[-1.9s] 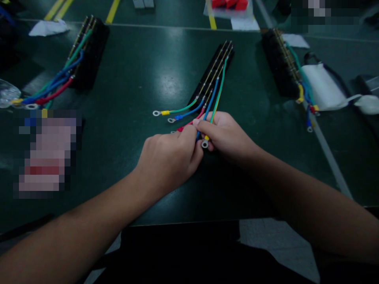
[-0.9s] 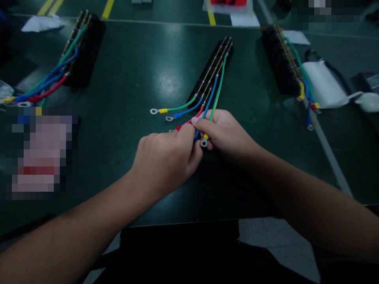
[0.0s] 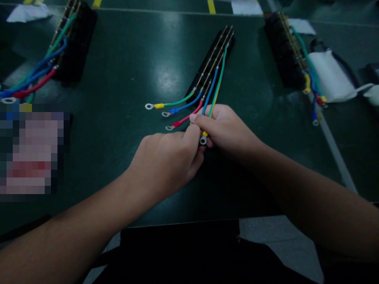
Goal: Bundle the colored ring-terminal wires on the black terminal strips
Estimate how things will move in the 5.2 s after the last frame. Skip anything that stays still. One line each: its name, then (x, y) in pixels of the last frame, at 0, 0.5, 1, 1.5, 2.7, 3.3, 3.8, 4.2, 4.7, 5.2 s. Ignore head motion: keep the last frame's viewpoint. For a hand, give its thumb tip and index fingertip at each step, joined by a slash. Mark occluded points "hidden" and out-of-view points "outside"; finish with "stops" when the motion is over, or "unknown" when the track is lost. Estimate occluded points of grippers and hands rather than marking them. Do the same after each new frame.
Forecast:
left hand: (196, 148)/(192, 135) (196, 151)/(190, 139) (196, 152)/(192, 138) (196, 152)/(192, 139) (196, 152)/(192, 137) (195, 155)/(193, 139) (195, 151)/(191, 138) (198, 148)/(192, 136) (189, 142)/(184, 142) (196, 144)/(187, 136)

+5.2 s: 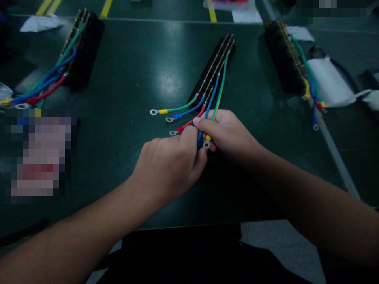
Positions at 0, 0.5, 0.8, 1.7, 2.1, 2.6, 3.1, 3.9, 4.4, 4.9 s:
black terminal strip with colored wires: (210, 81) (210, 81) (210, 81) (210, 81) (211, 80) (210, 80) (211, 79) (212, 76) (212, 75) (211, 73)
left hand: (198, 148)/(189, 140) (192, 143)/(185, 144) (195, 146)/(187, 142) (197, 146)/(191, 141) (192, 143)/(189, 142) (193, 143)/(189, 141) (199, 145)/(193, 142) (212, 133)/(217, 145) (221, 136)/(213, 147) (220, 134)/(213, 147)
right hand: (190, 121)/(196, 132) (191, 120)/(195, 132) (192, 122)/(198, 135) (192, 121)/(198, 135) (192, 121)/(196, 134) (192, 121)/(195, 134) (192, 121)/(197, 134) (198, 111)/(206, 123) (199, 110)/(204, 124) (201, 111)/(206, 122)

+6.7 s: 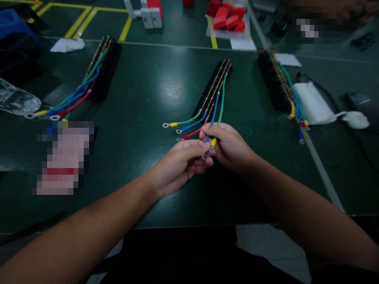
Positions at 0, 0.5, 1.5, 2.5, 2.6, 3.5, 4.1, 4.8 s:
left hand: (215, 145)/(212, 152) (221, 151)/(210, 144) (209, 138)/(217, 148) (207, 139)/(215, 146) (207, 140)/(214, 145) (215, 139)/(208, 152) (212, 138)/(211, 151) (212, 141)/(211, 154)
right hand: (200, 128)/(202, 136) (205, 108)/(209, 135) (199, 117)/(198, 137) (198, 123)/(193, 141) (198, 122)/(193, 141) (196, 122)/(197, 143) (194, 119)/(194, 143) (194, 126)/(194, 145)

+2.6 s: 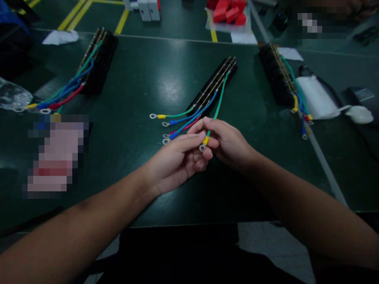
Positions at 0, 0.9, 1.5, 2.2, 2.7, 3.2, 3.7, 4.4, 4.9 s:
left hand: (207, 134)/(214, 140) (216, 133)/(208, 146) (212, 133)/(212, 146) (213, 136)/(211, 149) (212, 136)/(212, 150) (211, 137)/(212, 151) (210, 138)/(213, 151) (206, 139)/(213, 149) (212, 137)/(217, 150)

